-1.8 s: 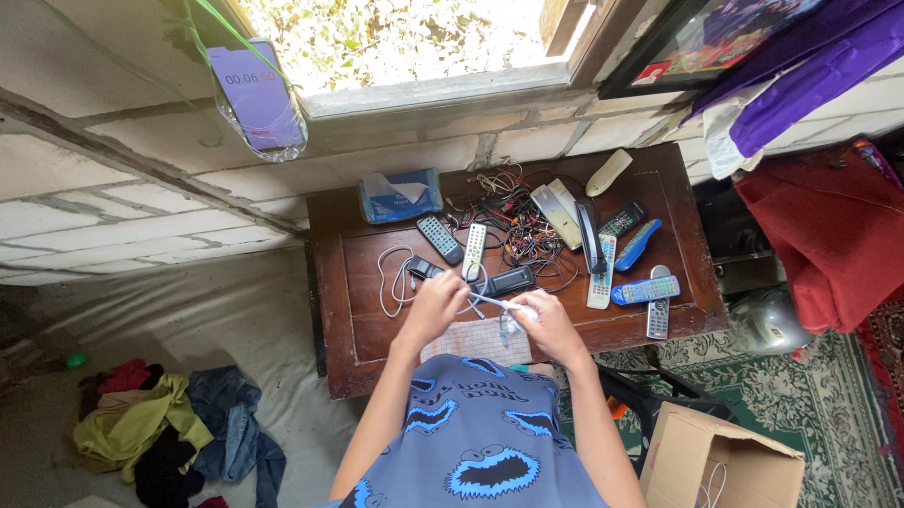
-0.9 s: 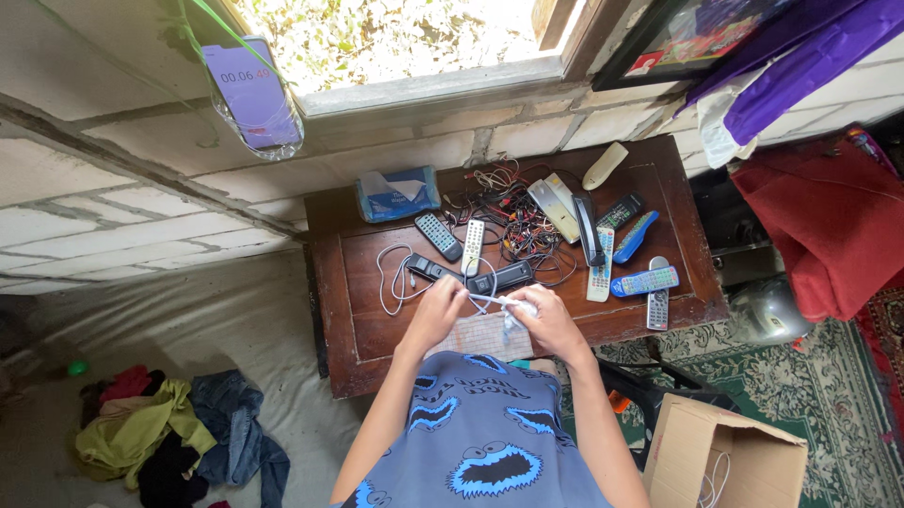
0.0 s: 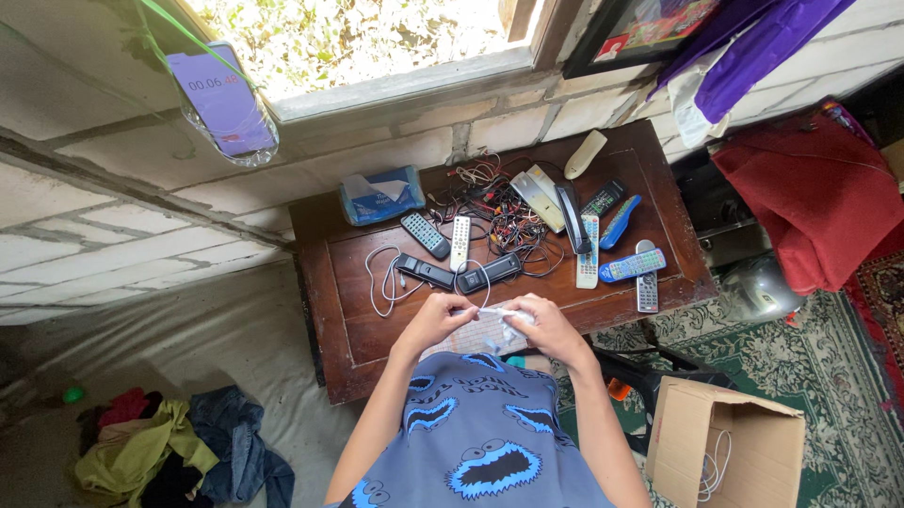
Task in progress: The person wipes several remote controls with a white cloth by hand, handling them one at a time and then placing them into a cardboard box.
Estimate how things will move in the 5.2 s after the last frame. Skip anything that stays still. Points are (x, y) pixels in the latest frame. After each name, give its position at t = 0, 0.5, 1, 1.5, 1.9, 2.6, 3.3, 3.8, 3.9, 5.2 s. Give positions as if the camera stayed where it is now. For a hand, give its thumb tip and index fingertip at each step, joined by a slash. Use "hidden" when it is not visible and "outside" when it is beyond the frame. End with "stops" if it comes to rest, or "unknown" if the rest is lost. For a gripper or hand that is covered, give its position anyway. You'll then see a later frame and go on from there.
white cable: (486, 308) (493, 309) (488, 303) (476, 312) (473, 310) (471, 304) (484, 306) (550, 287) (572, 283) (574, 285)
white cloth: (513, 323) (525, 323) (522, 325) (507, 323) (509, 317) (510, 311) (545, 328) (604, 301) (608, 297) (605, 288)
left hand: (476, 312)/(475, 317) (493, 316)/(492, 315) (470, 320)/(472, 318) (466, 319)/(467, 315) (462, 314)/(460, 310) (455, 308)/(449, 304) (458, 303)/(453, 300) (538, 291)/(529, 289) (564, 286)/(557, 282) (573, 289)/(568, 287)
right hand: (506, 319)/(504, 314) (517, 314)/(515, 315) (517, 317)/(516, 315) (500, 317)/(496, 311) (501, 311)/(500, 307) (501, 308)/(503, 306) (539, 327)/(540, 319) (595, 298)/(597, 293) (602, 292)/(603, 289) (599, 287)/(591, 283)

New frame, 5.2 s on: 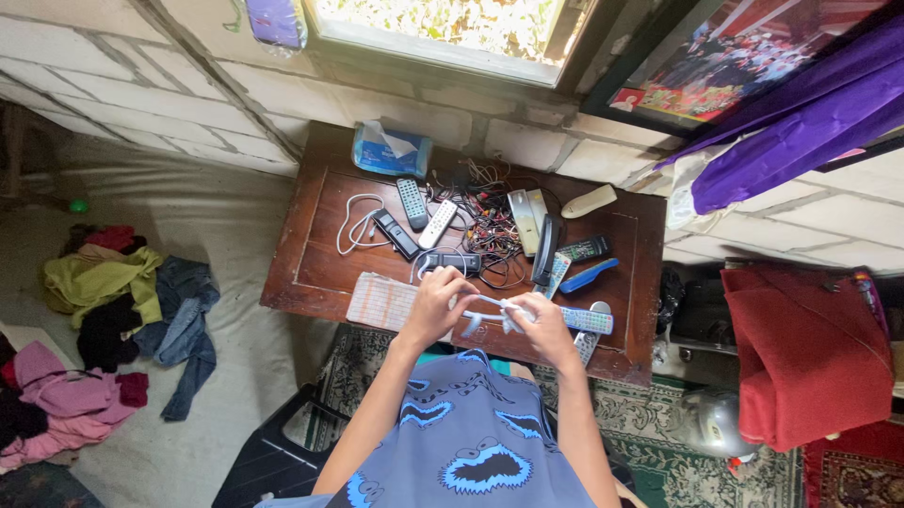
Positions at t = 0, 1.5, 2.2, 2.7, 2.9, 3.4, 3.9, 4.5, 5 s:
white cable: (483, 298) (508, 287) (500, 297) (510, 301) (496, 302) (493, 304) (494, 302) (498, 302) (514, 297)
white cloth: (514, 316) (579, 299) (548, 304) (536, 314) (550, 302) (529, 311) (524, 306) (531, 307) (534, 307)
left hand: (476, 299)/(472, 295) (490, 286)/(488, 283) (483, 298)/(481, 297) (505, 302)/(502, 301) (478, 301)/(476, 300) (477, 304)/(475, 302) (483, 302)/(481, 301) (487, 303)/(485, 303) (504, 297)/(503, 296)
right hand: (508, 311)/(506, 306) (571, 295)/(571, 291) (543, 302)/(544, 303) (538, 308)/(539, 313) (545, 300)/(545, 307) (526, 308)/(527, 314) (521, 300)/(522, 307) (527, 305)/(525, 311) (537, 300)/(536, 308)

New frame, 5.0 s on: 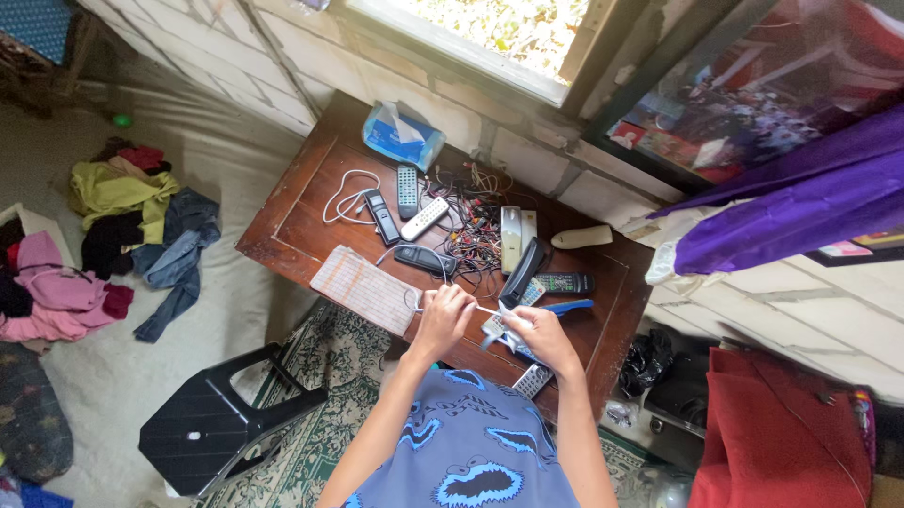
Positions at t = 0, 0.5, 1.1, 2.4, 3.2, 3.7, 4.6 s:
white cable: (483, 309) (492, 308) (447, 310) (423, 305) (394, 278) (407, 288) (405, 282)
white cloth: (501, 325) (510, 328) (474, 318) (487, 312) (500, 306) (479, 306) (482, 304)
left hand: (472, 306)/(472, 306) (481, 303)/(480, 302) (435, 312)/(432, 310) (408, 305)/(405, 305) (420, 309)/(423, 308) (429, 320)/(431, 314) (444, 311)/(446, 303)
right hand: (505, 319)/(504, 327) (520, 329)/(519, 335) (479, 315)/(479, 321) (478, 310)/(479, 307) (505, 282)/(499, 277) (478, 286)/(475, 283) (486, 287)/(472, 289)

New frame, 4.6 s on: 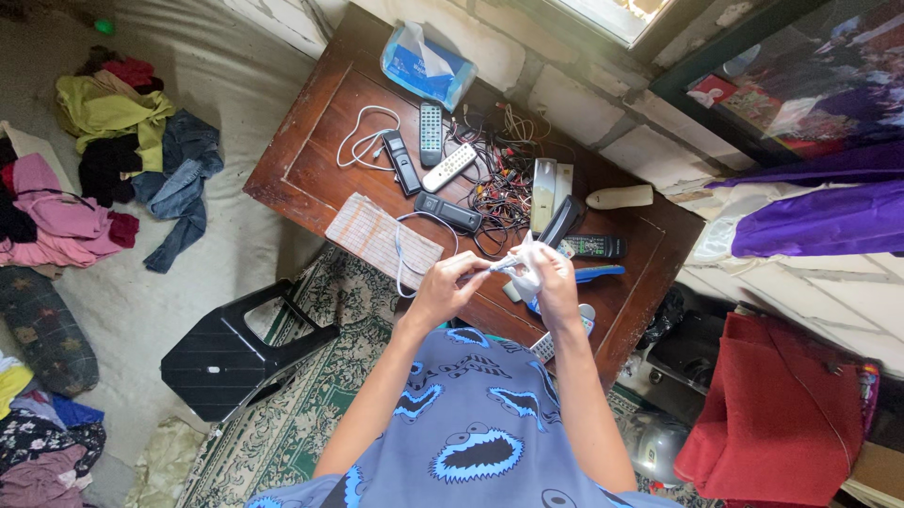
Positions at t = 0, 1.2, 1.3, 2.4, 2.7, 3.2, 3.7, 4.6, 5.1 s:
white cloth: (525, 268) (520, 287) (515, 287) (507, 290) (506, 291) (505, 288) (501, 290) (529, 274) (584, 271)
left hand: (488, 274)/(490, 266) (484, 284)/(487, 275) (481, 285)/(484, 277) (469, 289)/(471, 281) (469, 289)/(470, 281) (467, 285)/(468, 278) (468, 284)/(467, 278) (467, 279)/(467, 274) (482, 262)/(483, 255)
right hand: (532, 250)/(516, 251) (519, 271)/(512, 265) (514, 269)/(508, 266) (505, 269)/(499, 272) (502, 271)/(497, 279) (503, 265)/(500, 267) (494, 280)/(493, 275) (553, 251)/(549, 246) (617, 252)/(614, 248)

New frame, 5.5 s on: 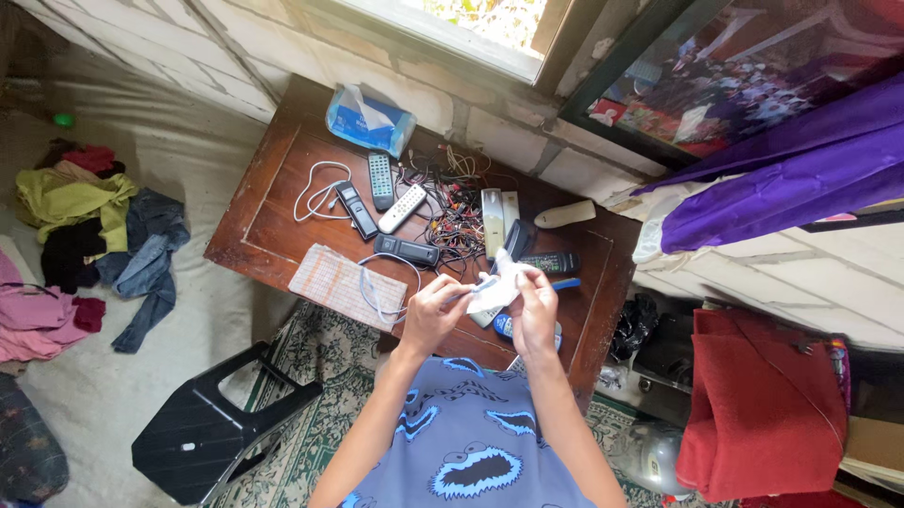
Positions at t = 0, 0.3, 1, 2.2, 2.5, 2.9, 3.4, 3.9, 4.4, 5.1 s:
white cable: (403, 265) (396, 267) (369, 262) (297, 245) (299, 247) (305, 244) (308, 242) (322, 239) (327, 226) (327, 226)
white cloth: (499, 286) (482, 290) (437, 295) (322, 276) (315, 277) (322, 276) (327, 270) (334, 265) (339, 251) (342, 248)
left hand: (470, 295)/(471, 286) (459, 294)/(460, 285) (373, 262)/(372, 252) (284, 251)/(282, 244) (281, 255)/(279, 247) (280, 255)/(281, 245) (283, 248)/(282, 240) (297, 245)/(298, 236) (309, 228)/(310, 220) (309, 227)/(310, 221)
right hand: (522, 274)/(517, 267) (498, 280)/(493, 272) (444, 264)/(441, 256) (343, 243)/(343, 235) (328, 248)/(334, 239) (333, 245)/(340, 238) (342, 243)/(349, 234) (347, 238)/(352, 234) (351, 226)/(358, 221) (352, 222)/(357, 218)

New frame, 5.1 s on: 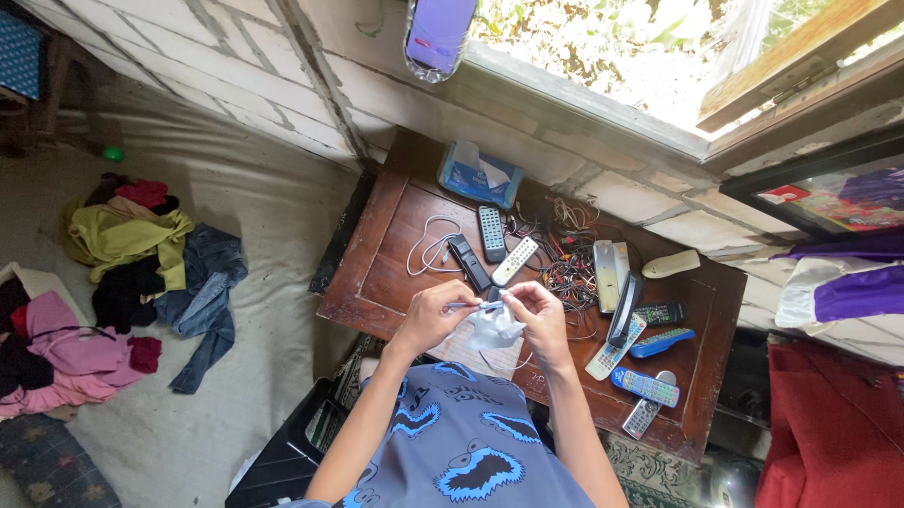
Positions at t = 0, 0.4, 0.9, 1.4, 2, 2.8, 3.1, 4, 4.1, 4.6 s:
white cable: (484, 305) (467, 314) (464, 321) (464, 321) (454, 326) (449, 326) (451, 325) (447, 323) (447, 323) (460, 334)
white cloth: (494, 325) (478, 330) (468, 342) (474, 340) (472, 321) (472, 331) (475, 326) (478, 328) (481, 323) (500, 319)
left hand: (475, 310)/(474, 303) (461, 321)/(460, 314) (452, 327)/(453, 319) (453, 332)/(453, 323) (452, 330)/(449, 322) (453, 333)/(453, 325) (454, 333)/(453, 325) (454, 328)/(453, 320) (453, 325)/(451, 318) (448, 323)/(448, 316)
right hand: (505, 299)/(507, 293) (496, 310)/(494, 302) (488, 323)/(486, 316) (488, 322)/(487, 315) (497, 316)/(491, 314) (485, 326)/(480, 321) (490, 325)/(487, 323) (495, 317)/(489, 314) (502, 312)/(497, 309) (537, 311)/(532, 306)

